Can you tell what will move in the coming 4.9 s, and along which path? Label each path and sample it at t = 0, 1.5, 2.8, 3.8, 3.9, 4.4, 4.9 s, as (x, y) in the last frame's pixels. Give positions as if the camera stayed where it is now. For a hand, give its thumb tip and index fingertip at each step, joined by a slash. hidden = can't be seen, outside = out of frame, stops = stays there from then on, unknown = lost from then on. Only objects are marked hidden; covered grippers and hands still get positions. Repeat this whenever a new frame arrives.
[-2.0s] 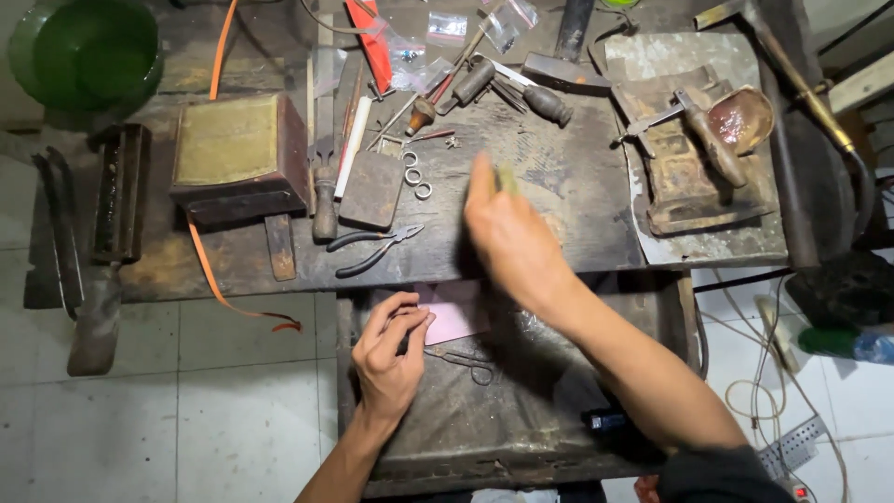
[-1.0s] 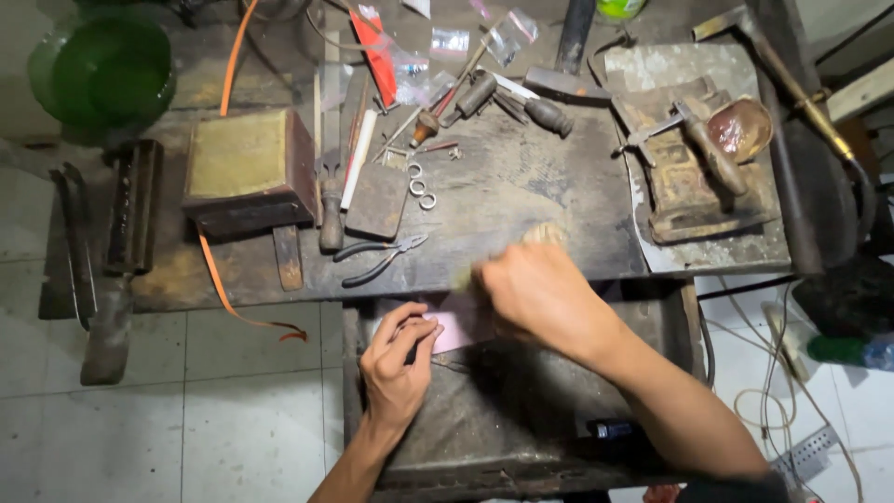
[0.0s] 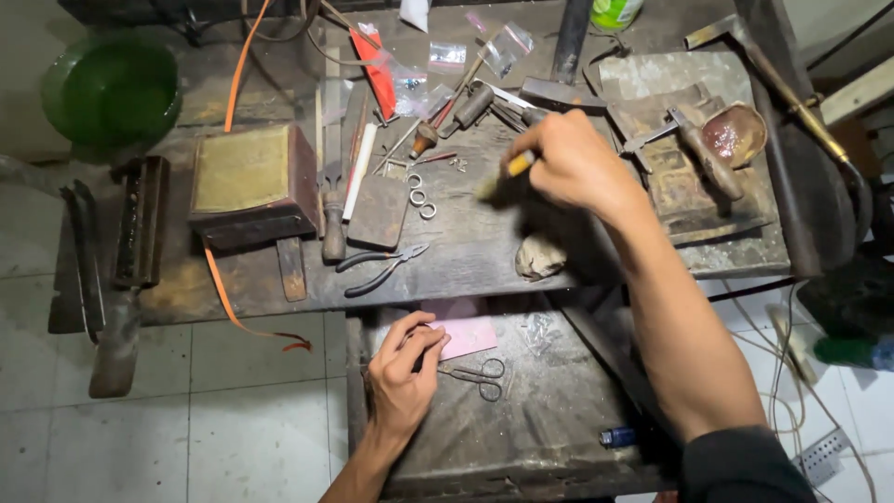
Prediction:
wide paintbrush with yellow handle: (506, 176) (514, 315) hidden hidden (441, 245) (528, 323) (535, 363)
left hand: (442, 338)/(440, 333) (451, 337)/(451, 335) (450, 340)/(449, 339) (445, 337)/(451, 326) (448, 335)/(451, 335) (450, 338)/(453, 327) (469, 337)/(487, 334)
right hand: (560, 169)/(509, 174) (530, 324)/(513, 303) (571, 205)/(565, 167) (502, 320)/(489, 297) (497, 303)/(437, 244) (577, 354)/(538, 315) (546, 381)/(557, 351)

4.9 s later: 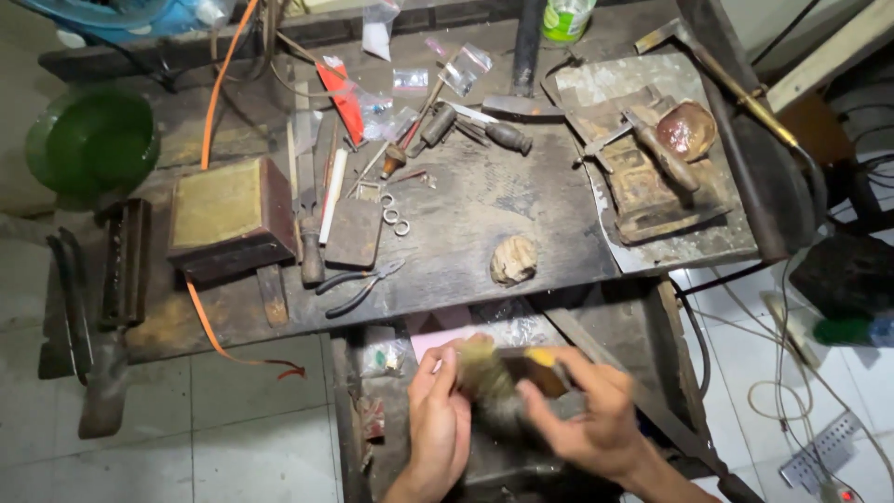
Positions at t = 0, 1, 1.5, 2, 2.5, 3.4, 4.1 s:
wide paintbrush with yellow handle: (511, 370) (494, 144) (480, 133) stops
silver rotary handpiece with black flexible shaft: hidden hidden hidden hidden hidden (818, 350) (620, 279)
cylindrical sanding mandrel bit: hidden hidden hidden hidden hidden (784, 395) (550, 308)
left hand: (448, 351)/(466, 347) (451, 313)/(463, 299) (453, 282)/(463, 274) (452, 277)/(457, 269) (449, 276)/(454, 267) (452, 277)/(459, 269) (534, 345)/(506, 279)
right hand: (522, 387)/(530, 356) (526, 148)/(535, 102) (671, 209)/(665, 224) outside outside (847, 281)/(838, 294) (679, 242)/(662, 252)

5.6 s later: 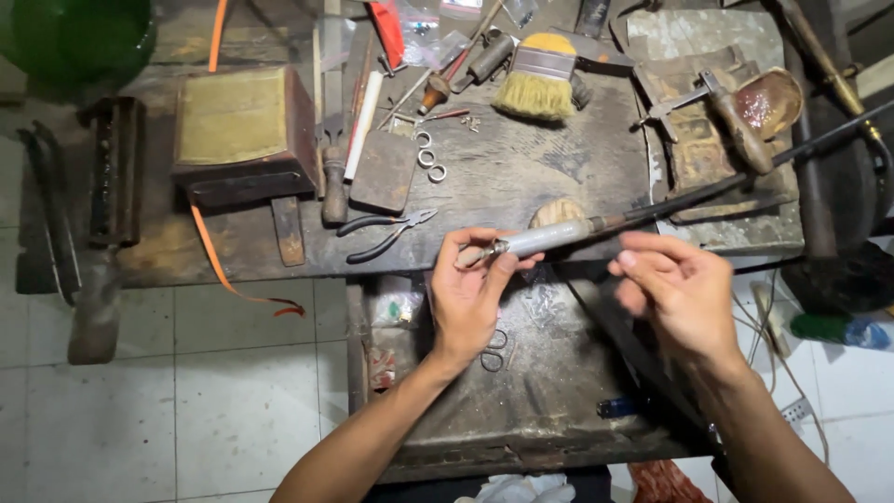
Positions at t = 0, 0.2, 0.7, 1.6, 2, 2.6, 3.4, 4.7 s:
wide paintbrush with yellow handle: (539, 75) (539, 75) (542, 79) (547, 86) (552, 78) (613, 83) stops
silver rotary handpiece with black flexible shaft: (545, 238) (545, 231) (542, 234) (548, 238) (553, 239) (528, 245) (541, 248) (526, 247)
small metal chuck key: hidden hidden hidden hidden hidden hidden (529, 234) (497, 238)
right hand: (626, 250)/(624, 250) (617, 238)/(627, 263) (501, 61)/(485, 45) (538, 84)/(558, 27) (553, 124)/(559, 27) (395, 63)/(392, 67) (539, 238)/(530, 236) (520, 238)/(510, 248)

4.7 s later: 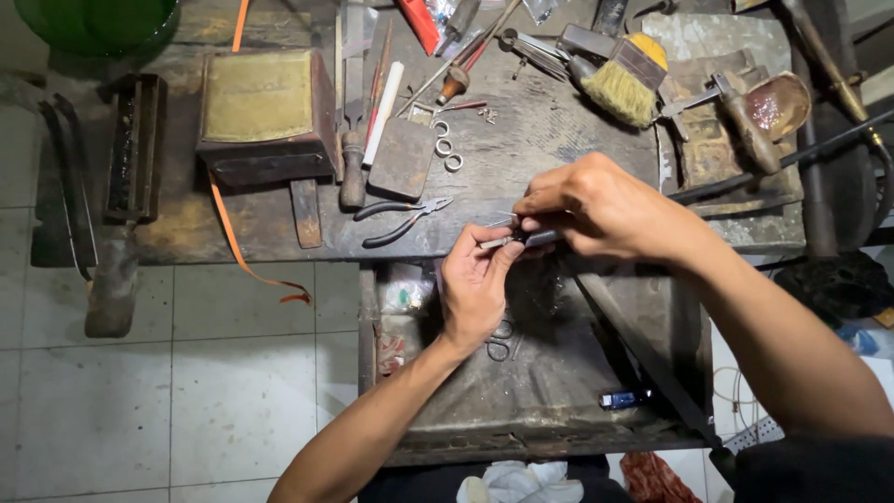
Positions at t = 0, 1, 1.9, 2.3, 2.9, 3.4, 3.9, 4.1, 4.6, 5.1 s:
silver rotary handpiece with black flexible shaft: (545, 235) (557, 246) (636, 186) (617, 195) (623, 194) (614, 227) (617, 215) (627, 207) (615, 205) (623, 213)
small metal chuck key: (518, 224) (542, 245) hidden hidden hidden (621, 192) (625, 178) (640, 171) (617, 175) (622, 203)
cylindrical sanding mandrel bit: (493, 243) (503, 254) hidden hidden hidden (406, 18) stops
thin steel burr bit: (500, 218) (500, 218) (500, 218) (510, 223) (526, 230) (535, 222) (546, 213) (550, 212) (561, 208) (583, 223)
left hand: (517, 244)/(509, 234) (522, 255)/(517, 247) (433, 144)/(422, 146) (501, 227)/(506, 213) (518, 227)/(528, 222) (542, 249)/(536, 264) (532, 192)/(528, 193) (545, 193)/(541, 193) (563, 214)/(555, 216) (570, 226)/(564, 229)
right hand: (541, 224)/(531, 234) (549, 257)/(540, 234) (619, 193)/(623, 181) (611, 187)/(608, 186) (638, 162)/(633, 156) (628, 184)/(618, 183) (638, 166)/(623, 167) (655, 158)/(639, 157) (627, 176)/(623, 171) (643, 210)/(633, 198)

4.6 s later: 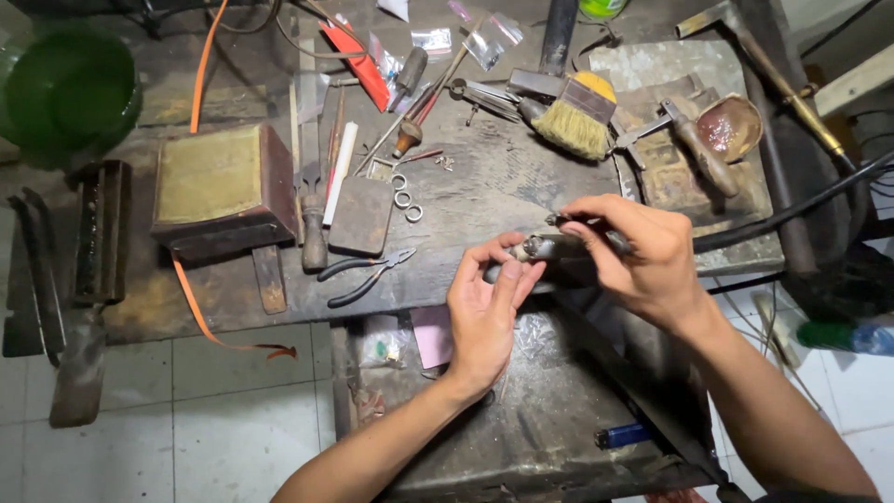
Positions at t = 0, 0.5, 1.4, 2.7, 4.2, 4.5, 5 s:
silver rotary handpiece with black flexible shaft: (562, 247) (568, 256) (561, 264) (554, 261) (549, 262) stops
small metal chuck key: (556, 219) (564, 248) (556, 255) (543, 254) (541, 254) stops
thin steel burr bit: (511, 253) (532, 268) (521, 265) (516, 265) stops
left hand: (514, 259)/(508, 261) (519, 273)/(515, 275) (509, 269)/(511, 261) (496, 266)/(497, 258) (518, 271)/(517, 259) (514, 270)/(514, 258) (527, 278)/(516, 242)
right hand: (566, 219)/(561, 215) (585, 253)/(575, 242) (616, 272)/(570, 245) (585, 260)/(541, 235) (601, 246)/(545, 239) (554, 252)/(535, 243) (582, 253)/(538, 236)

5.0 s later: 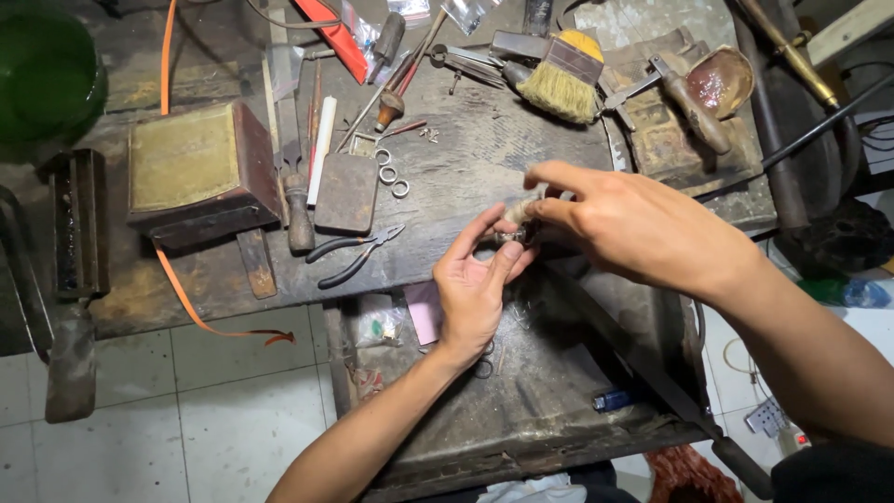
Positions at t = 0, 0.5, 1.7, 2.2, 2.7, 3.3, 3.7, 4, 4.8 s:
left hand: (516, 247)/(503, 211) (511, 245)/(510, 235) (515, 248)/(501, 217) (513, 248)/(504, 234) stops
right hand: (570, 218)/(525, 203) (590, 221)/(545, 222) (561, 227)/(537, 224) (557, 227)/(556, 233) (567, 218)/(576, 223) (569, 215)/(560, 230) (559, 228)/(558, 229) (536, 238)/(540, 229) (538, 238)/(545, 232)

